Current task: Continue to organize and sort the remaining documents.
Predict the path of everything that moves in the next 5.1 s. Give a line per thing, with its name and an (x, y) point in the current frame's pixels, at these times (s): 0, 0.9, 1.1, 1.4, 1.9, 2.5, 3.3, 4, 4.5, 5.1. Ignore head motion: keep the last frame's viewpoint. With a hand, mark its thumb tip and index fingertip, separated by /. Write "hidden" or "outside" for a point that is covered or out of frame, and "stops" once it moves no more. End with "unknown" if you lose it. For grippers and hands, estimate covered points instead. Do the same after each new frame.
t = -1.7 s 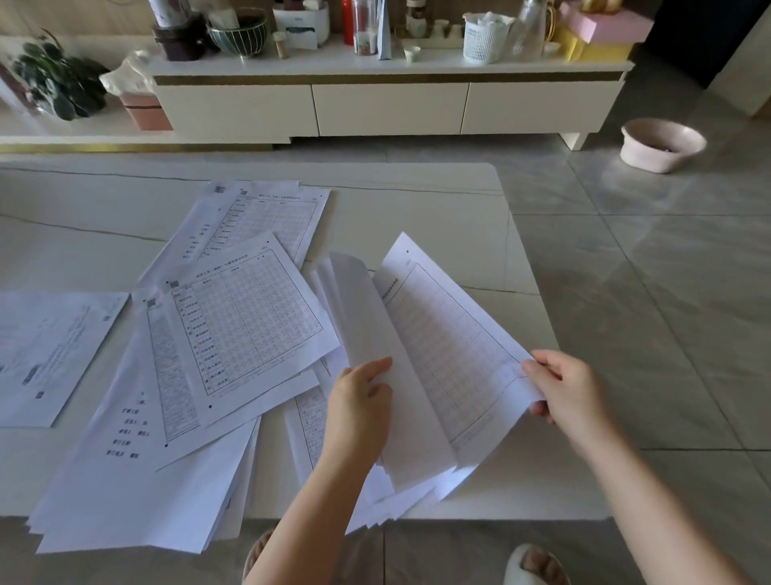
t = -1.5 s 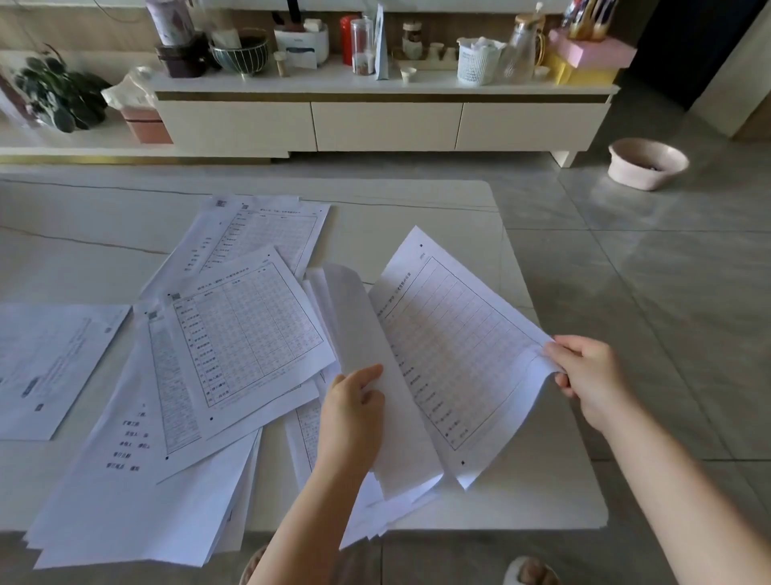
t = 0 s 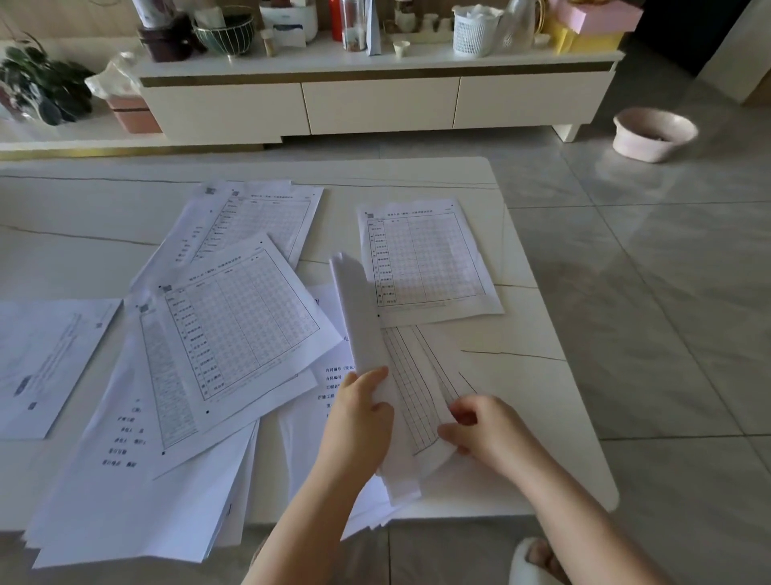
contract paper stack with QR-coded cover: (373, 386) (374, 387) (376, 379) (376, 381) (353, 397) (342, 434) (377, 400) (388, 413) (383, 394) (384, 392)
sheet with dense text and grid: (422, 386) (431, 398) (428, 395) (425, 386) (429, 400) (451, 294) (424, 244) stops
left hand: (370, 396)/(381, 356) (372, 402)/(389, 388) (379, 401)/(396, 382) (375, 397)/(389, 353) (346, 389)/(324, 315) (325, 393)/(299, 321) (365, 380)/(376, 351) (372, 386)/(370, 332) (404, 367)/(396, 373) (366, 390)/(367, 345)
right hand: (438, 429)/(451, 424) (478, 406)/(483, 390) (461, 421)/(469, 402) (464, 414)/(470, 416) (495, 414)/(502, 425) (558, 320)/(540, 322) (489, 313)/(487, 307) (461, 398)/(469, 408) (402, 444)/(415, 439) (460, 405)/(469, 386)

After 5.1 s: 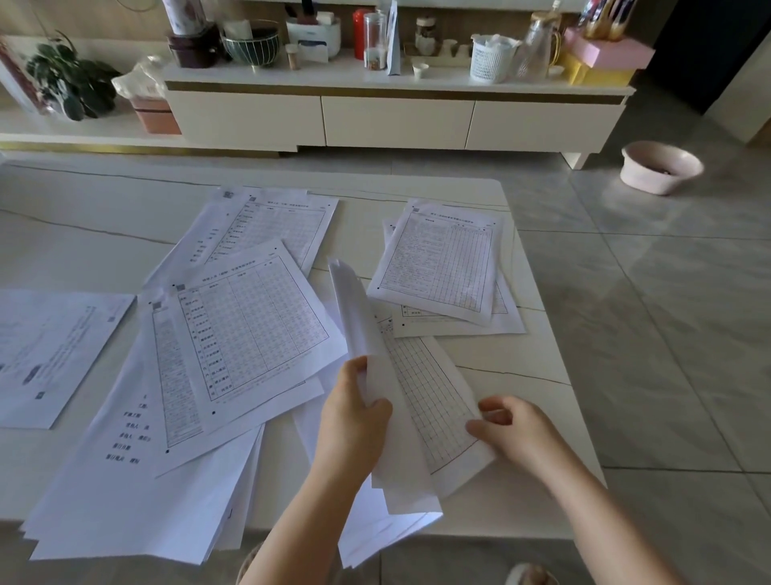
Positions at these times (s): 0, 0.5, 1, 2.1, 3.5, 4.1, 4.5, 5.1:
contract paper stack with QR-coded cover: (392, 404) (388, 409) (380, 413) (382, 396) (427, 425) (493, 391) (512, 293) (487, 335)
sheet with grid table: (455, 323) (455, 323) (455, 323) (436, 323) hidden hidden hidden hidden
left hand: (376, 401)/(379, 356) (394, 360)/(390, 388) (371, 388)/(374, 366) (373, 384)/(356, 331) (450, 469)/(444, 404) (404, 368)/(386, 351) (406, 324)/(396, 295) (405, 314)/(396, 305)
right hand: (466, 422)/(475, 403) (426, 427)/(428, 433) (465, 358)/(459, 352) (463, 321)/(499, 308) (467, 419)/(485, 399) (573, 412)/(554, 364) (564, 366)/(553, 371) (564, 311)/(564, 303)

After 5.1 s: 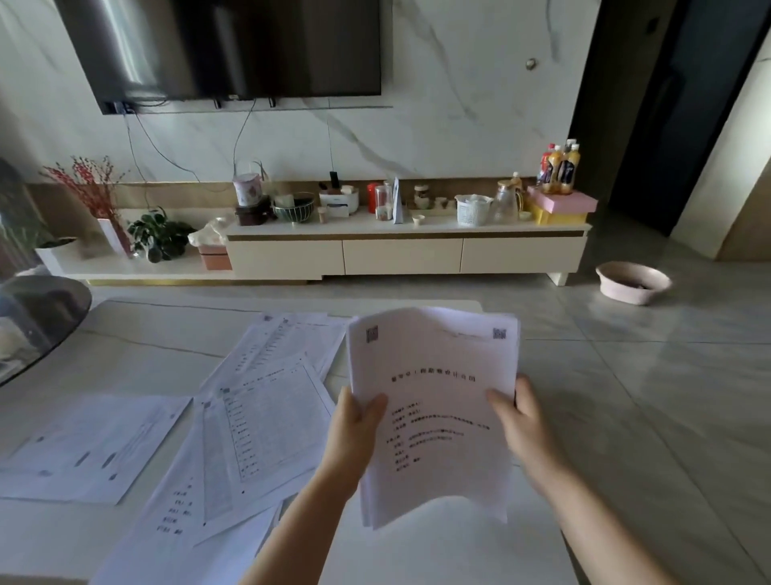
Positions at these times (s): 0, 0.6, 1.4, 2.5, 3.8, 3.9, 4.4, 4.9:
contract paper stack with QR-coded cover: (436, 410) (426, 412) (416, 397) (420, 396) (33, 454) (30, 451) (70, 455) (69, 456)
left hand: (383, 396)/(378, 390) (370, 395)/(360, 395) (359, 403)/(358, 398) (361, 443)/(361, 426) outside outside (1, 516)/outside (77, 486)/(70, 473)
right hand: (486, 393)/(483, 387) (477, 383)/(489, 362) (458, 409)/(460, 395) (453, 458)/(448, 437) (96, 490)/(89, 490) (84, 484)/(83, 493) (102, 479)/(96, 481) (213, 440)/(206, 439)

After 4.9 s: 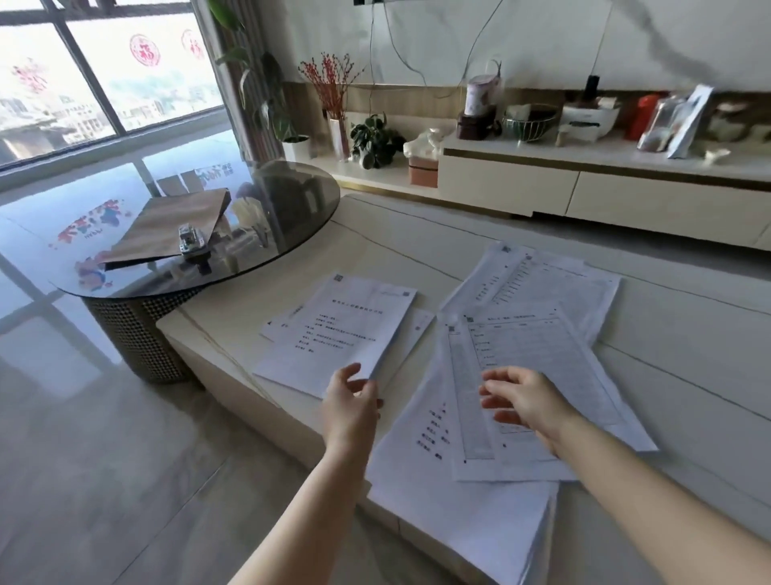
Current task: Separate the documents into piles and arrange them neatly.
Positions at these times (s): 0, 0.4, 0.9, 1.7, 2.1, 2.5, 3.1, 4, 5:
second contract paper stack: (488, 285) (488, 285) (498, 282) (588, 281) outside outside outside (640, 497) (659, 471)
attendance table sheet: (557, 296) (557, 296) (543, 284) (610, 276) outside outside outside outside outside
left hand: (368, 379)/(358, 362) (577, 381)/(558, 349) (566, 388)/(540, 370) (567, 390)/(541, 374) (571, 385)/(542, 353) (716, 420)/(706, 433) (732, 560)/(724, 536) (651, 502)/(608, 434) (752, 556)/(742, 570)
right hand: (489, 382)/(481, 378) (618, 353)/(615, 347) (570, 318)/(574, 322) (641, 295)/(639, 294) outside outside outside outside outside

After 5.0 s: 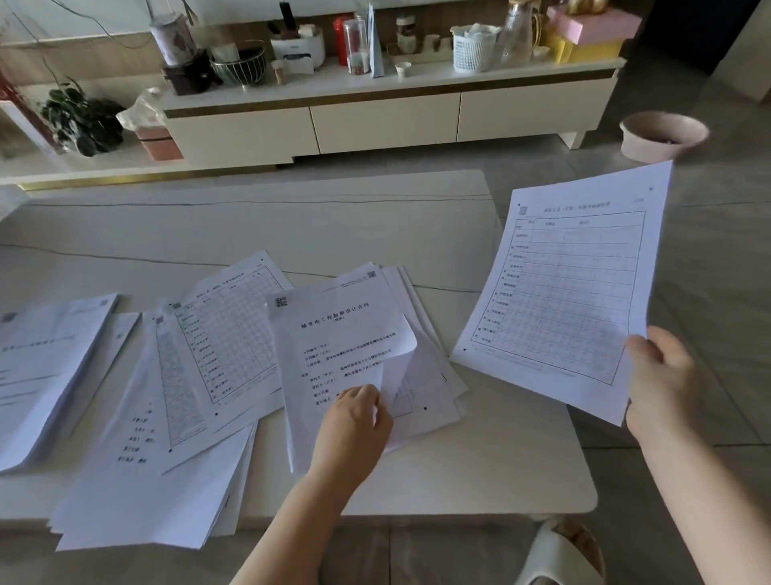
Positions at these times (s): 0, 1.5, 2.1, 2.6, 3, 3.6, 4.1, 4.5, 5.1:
second contract paper stack: (355, 362) (356, 364) (363, 363) (362, 355) (361, 359) (315, 334) (311, 363) (332, 364) (352, 361)
attendance table sheet: (566, 287) (540, 300) (542, 292) (548, 292) (546, 287) (399, 326) (394, 362) (411, 357) hidden
left hand: (380, 400)/(374, 415) (393, 399)/(388, 412) (357, 367)/(342, 374) (440, 417)/(407, 390) (380, 385)/(377, 396) (289, 346)/(291, 345) (339, 370)/(339, 371) (373, 388)/(366, 369) (350, 368)/(356, 354)
right hand: (637, 337)/(630, 321) (593, 339)/(592, 330) (592, 335)/(594, 335) (591, 339)/(591, 343) (593, 337)/(588, 333) (463, 330)/(461, 328) (413, 349)/(401, 341) (413, 340)/(410, 337) (440, 362)/(442, 360)

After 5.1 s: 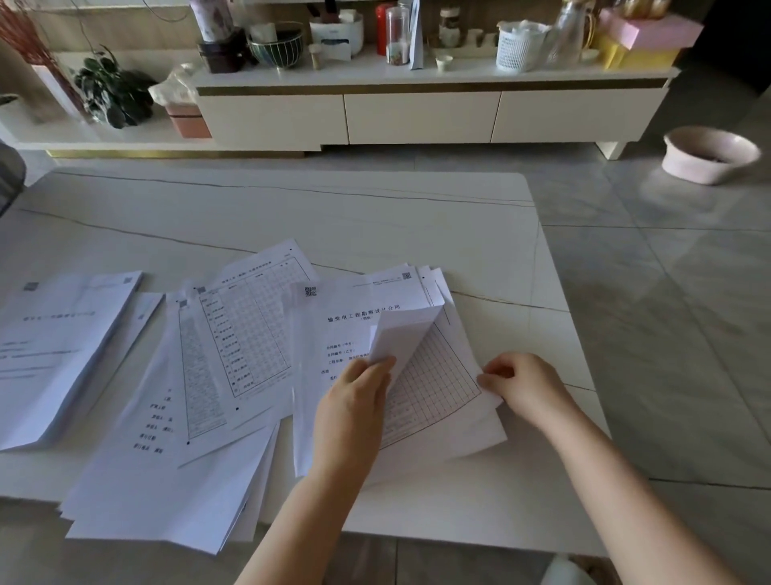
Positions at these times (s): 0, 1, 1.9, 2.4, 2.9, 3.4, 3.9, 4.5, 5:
second contract paper stack: (385, 368) (383, 379) (382, 370) (378, 373) (377, 382) (381, 365) (382, 367) (363, 369) (358, 351)
landscape form sheet: hidden hidden hidden (426, 400) (487, 336) (572, 285) (515, 274) (441, 324) (429, 339)
left hand: (386, 376)/(392, 362) (356, 382)/(361, 313) (439, 425)/(415, 379) (361, 383)/(369, 372) (358, 389)/(371, 360) (398, 401)/(418, 371) (397, 390)/(362, 407) (341, 336)/(349, 334) (394, 383)/(392, 404)
right hand: (479, 377)/(480, 375) (446, 425)/(479, 413) (458, 350)/(449, 359) (462, 421)/(488, 408) (578, 351)/(569, 339) (661, 361)/(667, 351) (610, 333)/(613, 317) (527, 348)/(519, 341) (440, 367)/(419, 357)

